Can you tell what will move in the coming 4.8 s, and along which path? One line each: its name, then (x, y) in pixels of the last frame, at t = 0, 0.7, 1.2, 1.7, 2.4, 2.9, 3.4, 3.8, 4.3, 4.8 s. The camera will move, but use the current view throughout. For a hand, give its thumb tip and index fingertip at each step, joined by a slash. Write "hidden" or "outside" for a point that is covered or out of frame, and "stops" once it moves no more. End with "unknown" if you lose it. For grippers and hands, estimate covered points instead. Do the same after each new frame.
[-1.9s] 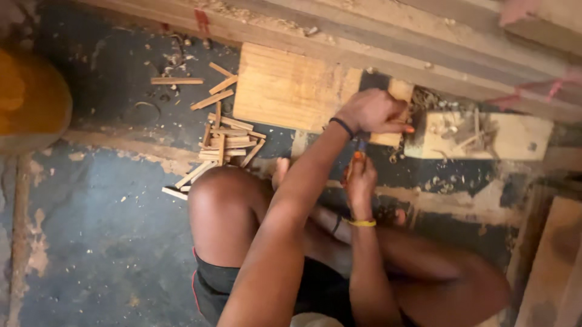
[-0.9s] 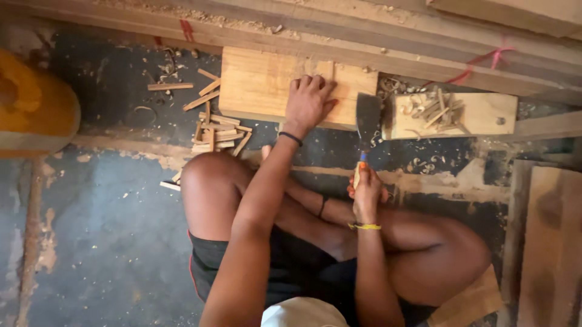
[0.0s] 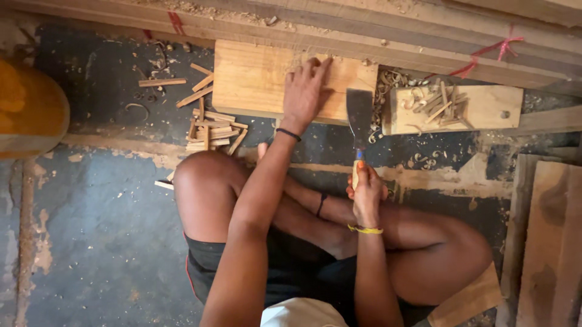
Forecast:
wide-blade chisel with wooden handle: (359, 142) (340, 137) (337, 135) (332, 112) (388, 151) (360, 141) (348, 142) (341, 137) (337, 132) (334, 122)
left hand: (332, 92)/(328, 57) (373, 134)/(362, 127) (365, 124)/(353, 123) (359, 100)/(345, 99) (330, 96)/(326, 70) (330, 95)/(330, 77) (365, 116)/(364, 81) (371, 130)/(375, 103) (360, 114)/(364, 107) (355, 100)/(361, 101)
right hand: (362, 163)/(354, 167) (347, 161)/(338, 166) (339, 159)/(334, 171) (332, 133)/(326, 149) (388, 167)/(376, 175) (362, 165)/(354, 168) (350, 161)/(342, 169) (346, 159)/(337, 169) (336, 153)/(330, 166) (331, 143)/(326, 155)

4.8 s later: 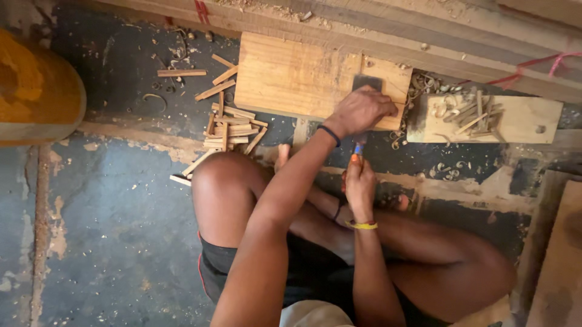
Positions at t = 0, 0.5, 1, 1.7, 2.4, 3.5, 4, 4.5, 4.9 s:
wide-blade chisel with wooden handle: (361, 134) (359, 122) (408, 145) (373, 131) (377, 130) (320, 120) (314, 123) (314, 136) (337, 169)
small wooden stick: (361, 66) (359, 71) (357, 75) (464, 95) hidden hidden hidden hidden hidden
left hand: (385, 113)/(392, 113) (386, 94)/(392, 93) (367, 100)/(353, 70) (455, 109)/(451, 102) (373, 144)/(360, 134) (326, 122)/(328, 128) (321, 121)/(323, 126) (322, 127)/(323, 133) (321, 135)/(320, 138)
right hand: (355, 156)/(349, 168) (354, 142)/(347, 157) (404, 167)/(391, 173) (369, 158)/(363, 162) (377, 156)/(368, 160) (366, 128)/(374, 82) (383, 122)/(390, 107) (434, 90)/(449, 76) (154, 39)/outside

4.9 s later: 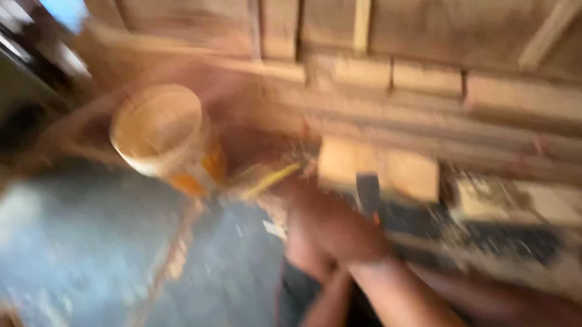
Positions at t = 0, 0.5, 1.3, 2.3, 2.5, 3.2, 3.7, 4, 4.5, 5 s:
wide-blade chisel with wooden handle: (371, 209) (365, 187) (390, 190) (418, 217) (440, 217) (395, 198) (396, 187) (396, 186) (394, 189) (396, 191)
pale wooden stick: (275, 230) (275, 230) (275, 230) (275, 230) (275, 230) (268, 190) hidden hidden hidden (224, 167)
dark brown wooden stick: hidden hidden hidden hidden hidden hidden (265, 154) (246, 145) stops
long light wooden stick: hidden hidden hidden hidden hidden hidden (272, 153) (254, 153) stops
left hand: (364, 179)/(362, 183) (370, 191)/(368, 195) (391, 194)/(385, 195) (284, 169)/(261, 168) (321, 196)/(304, 193) (268, 199)/(254, 190) (265, 170)/(254, 158) (242, 166)/(227, 158) (242, 164)/(235, 156) (266, 151)/(263, 151)
right hand: (304, 79)/(311, 54) (427, 128)/(425, 132) (388, 202)/(382, 208) (392, 200)/(388, 208) (360, 206)/(358, 214) (390, 201)/(384, 205) (395, 196)/(388, 198) (395, 197)/(389, 200) (392, 199)/(386, 202) (390, 199)/(385, 202)

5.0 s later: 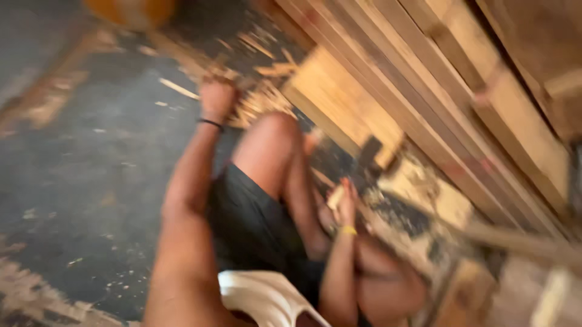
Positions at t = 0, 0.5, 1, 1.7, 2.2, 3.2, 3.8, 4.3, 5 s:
wide-blade chisel with wooden handle: (356, 174) (348, 176) (356, 172) (360, 176) (360, 174) (370, 178) (367, 176) (378, 177) (374, 170)
small flat wooden stick: (232, 87) (229, 83) (283, 53) (385, 122) (380, 117) (384, 118) (377, 120) stops
left hand: (235, 87)/(230, 85) (219, 87)/(215, 91) (282, 70)/(278, 66) (383, 125)/(377, 123) (384, 119)/(378, 120) (396, 116)/(389, 110) (376, 130)/(387, 115) (406, 166)/(419, 146) (394, 178)/(390, 178)
right hand: (348, 180)/(342, 181) (340, 184)/(335, 184) (356, 186)/(344, 180) (352, 186)/(345, 183) (352, 184)/(345, 183) (367, 194)/(360, 189) (358, 191)/(370, 185) (372, 190)/(378, 182) (370, 184)/(375, 181)

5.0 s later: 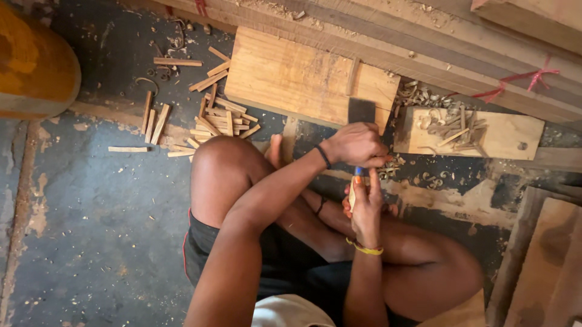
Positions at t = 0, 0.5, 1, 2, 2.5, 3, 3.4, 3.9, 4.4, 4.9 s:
wide-blade chisel with wooden handle: (359, 156) (358, 153) (356, 152) (351, 135) (349, 118) (352, 108) (388, 134) (373, 153) (370, 148) (367, 151)
left hand: (385, 162)/(381, 159) (386, 159)/(370, 153) (385, 156)/(364, 150) (377, 133)/(366, 133) (372, 115)/(363, 118) (379, 108)/(367, 108) (377, 136)/(374, 127) (344, 106)/(346, 75) (346, 95)/(342, 78) (345, 94)/(349, 76)
right hand: (357, 178)/(369, 164) (356, 177)/(367, 163) (352, 175)/(366, 160) (343, 155)/(341, 163) (339, 139)/(339, 146) (343, 124)/(341, 132) (382, 148)/(375, 147) (369, 168)/(365, 173) (360, 168)/(360, 169) (354, 166)/(355, 167)

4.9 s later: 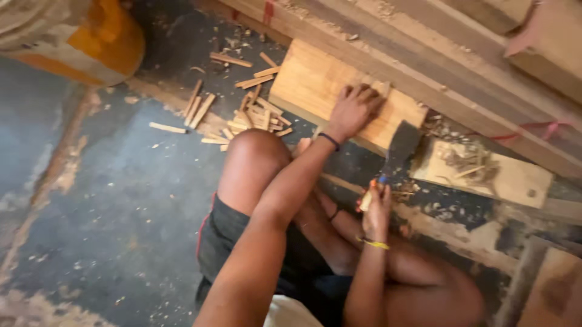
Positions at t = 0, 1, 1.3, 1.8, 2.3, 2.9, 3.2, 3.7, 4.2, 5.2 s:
wide-blade chisel with wooden handle: (388, 169) (392, 168) (387, 175) (394, 176) (378, 171) (376, 170) (373, 165) (373, 150) (382, 134) (394, 180)
left hand: (378, 113)/(384, 98) (379, 118)/(383, 113) (380, 120)/(389, 101) (419, 159)/(426, 130) (416, 179)/(394, 169) (413, 171)/(394, 166) (410, 168)/(390, 161) (406, 153)/(390, 146) (416, 139)/(404, 132) (381, 130)/(386, 111)
right hand: (374, 181)/(374, 183) (375, 186)/(373, 189) (374, 192)/(369, 190) (390, 198)/(376, 193) (378, 193)/(363, 190) (376, 190)/(360, 191) (371, 185)/(356, 191) (367, 171)/(353, 176) (376, 153)/(363, 162) (389, 194)/(376, 199)

